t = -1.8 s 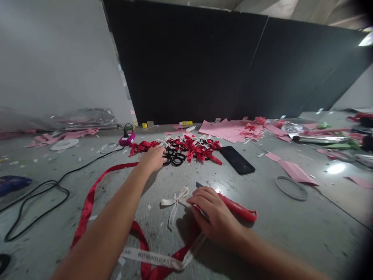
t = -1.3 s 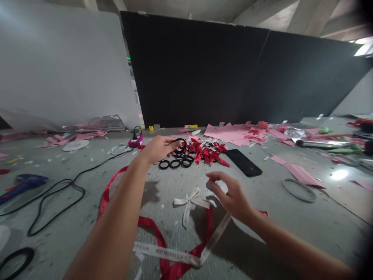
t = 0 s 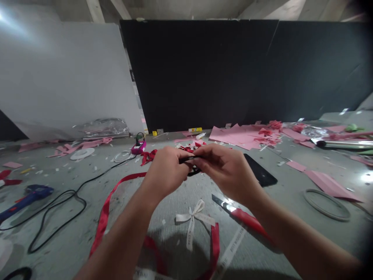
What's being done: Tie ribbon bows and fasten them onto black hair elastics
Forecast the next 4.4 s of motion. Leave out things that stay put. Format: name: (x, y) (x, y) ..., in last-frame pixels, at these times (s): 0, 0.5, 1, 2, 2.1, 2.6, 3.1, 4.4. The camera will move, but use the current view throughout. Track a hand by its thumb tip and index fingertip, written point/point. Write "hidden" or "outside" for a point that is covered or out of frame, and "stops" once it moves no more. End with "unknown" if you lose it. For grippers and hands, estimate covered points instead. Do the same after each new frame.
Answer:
black hair elastic: (191, 161) (196, 145) (179, 140) (193, 140) (193, 141) (197, 144) (200, 150) (194, 151)
red utility knife: (245, 218) (245, 218) (244, 218) (223, 155) (224, 156) (225, 156) (227, 158) (232, 151)
left hand: (192, 164)/(200, 166) (198, 149)/(198, 154) (183, 138)/(182, 143) (191, 140)/(191, 142) (192, 141)/(192, 143) (196, 146)/(195, 145) (200, 151)/(198, 153) (198, 148)/(194, 152)
right hand: (195, 161)/(192, 155) (206, 154)/(208, 149) (224, 203)/(222, 199) (214, 159)/(206, 153) (213, 158)/(204, 152) (213, 161)/(204, 152) (214, 164)/(204, 156) (221, 154)/(215, 145)

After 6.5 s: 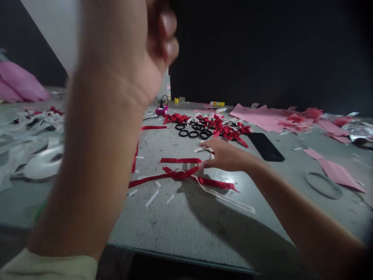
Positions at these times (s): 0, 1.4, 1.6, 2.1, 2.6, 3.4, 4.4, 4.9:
black hair elastic: hidden (216, 94) (218, 93) (217, 88) (221, 88) stops
long red ribbon: (175, 175) (143, 133) stops
white printed ribbon: (219, 194) (196, 172) stops
right hand: (200, 158)/(201, 145) (220, 106)/(218, 110) (221, 101)/(221, 105) (218, 107)/(223, 112) (220, 108)/(228, 113) (221, 106)/(226, 111) (224, 105)/(232, 110) (224, 104)/(233, 109)

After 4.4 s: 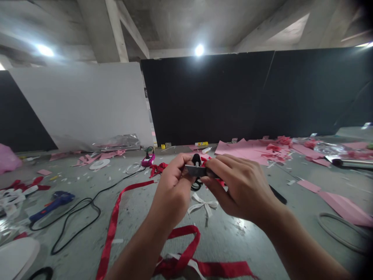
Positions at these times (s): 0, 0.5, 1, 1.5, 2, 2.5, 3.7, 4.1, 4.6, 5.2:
black hair elastic: (196, 162) (195, 161) (199, 162) (195, 160) (202, 164) (197, 163) (198, 163) (204, 167) (201, 168) (199, 164)
red utility knife: (213, 174) (213, 173) (214, 175) (217, 174) (214, 176) (216, 175) (219, 176) (220, 177) (223, 168) (228, 169)
left hand: (196, 169)/(200, 172) (195, 168)/(200, 170) (198, 168)/(203, 170) (197, 165)/(201, 169) (201, 169)/(204, 172) (199, 169)/(202, 172) (201, 173)/(205, 176) (203, 175)/(206, 178) (202, 167)/(201, 175) (199, 166)/(200, 174)
right hand: (204, 179)/(213, 179) (203, 177)/(213, 178) (204, 178)/(212, 179) (205, 179)/(211, 179) (205, 180)/(211, 181) (206, 181)/(211, 181) (208, 182)/(213, 182) (209, 184)/(220, 184) (214, 171)/(226, 176) (206, 170)/(207, 173)

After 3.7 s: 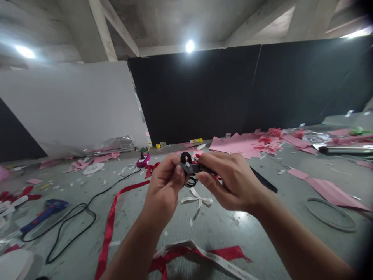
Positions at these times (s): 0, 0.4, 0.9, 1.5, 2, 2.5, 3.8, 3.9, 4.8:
black hair elastic: (186, 160) (192, 163) (189, 165) (188, 161) (191, 158) (192, 173) (189, 167) (183, 171) (179, 163)
red utility knife: (207, 171) (208, 172) (211, 163) (215, 164) (217, 166) (217, 168) (213, 166) (212, 164) (205, 161)
left hand: (189, 169)/(193, 172) (191, 172)/(194, 174) (190, 164)/(190, 171) (188, 162)/(190, 171) (193, 164)/(189, 157) (198, 172)/(198, 172) (193, 167)/(196, 168) (193, 167)/(197, 166) (186, 163)/(190, 165)
right hand: (196, 178)/(202, 177) (198, 179)/(208, 179) (202, 166)/(215, 171) (195, 166)/(196, 169) (198, 159)/(200, 168) (201, 169)/(201, 172) (194, 173)/(196, 173) (193, 169)/(195, 172) (199, 164)/(199, 159)

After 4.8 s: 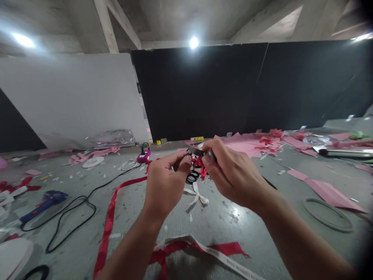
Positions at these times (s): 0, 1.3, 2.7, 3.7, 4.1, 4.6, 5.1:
black hair elastic: (183, 158) (182, 155) (190, 159) (190, 152) (190, 152) (186, 152) (186, 152)
red utility knife: (210, 157) (212, 159) (219, 162) (202, 162) (202, 162) (206, 161) (207, 160)
left hand: (190, 158)/(194, 161) (185, 158)/(186, 151) (197, 159)/(201, 155) (190, 155)/(193, 156) (188, 155)/(194, 157) (189, 155)/(191, 150) (188, 154)/(191, 148)
right hand: (204, 159)/(203, 155) (206, 160)/(211, 164) (198, 156)/(196, 165) (198, 166)/(198, 166) (197, 164)/(198, 166) (199, 163)/(202, 166) (201, 161)/(202, 165)

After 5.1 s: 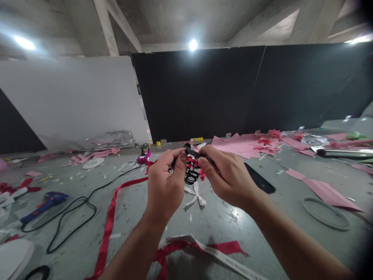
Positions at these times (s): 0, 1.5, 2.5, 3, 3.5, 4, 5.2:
black hair elastic: (185, 152) (192, 154) (190, 152) (190, 153) (194, 156) (191, 148) (184, 152)
red utility knife: (206, 159) (215, 161) (214, 167) (211, 156) (219, 157) (220, 160) (214, 161)
left hand: (188, 154)/(190, 149) (192, 155)/(194, 152) (191, 155)/(195, 157) (184, 149)/(189, 152) (197, 158)/(200, 165) (191, 155)/(192, 157) (191, 154)/(192, 159)
right hand: (200, 161)/(201, 164) (194, 160)/(196, 165) (195, 167)/(203, 180) (207, 158)/(202, 156) (203, 157)/(201, 147) (199, 156)/(200, 157) (195, 156)/(196, 163)

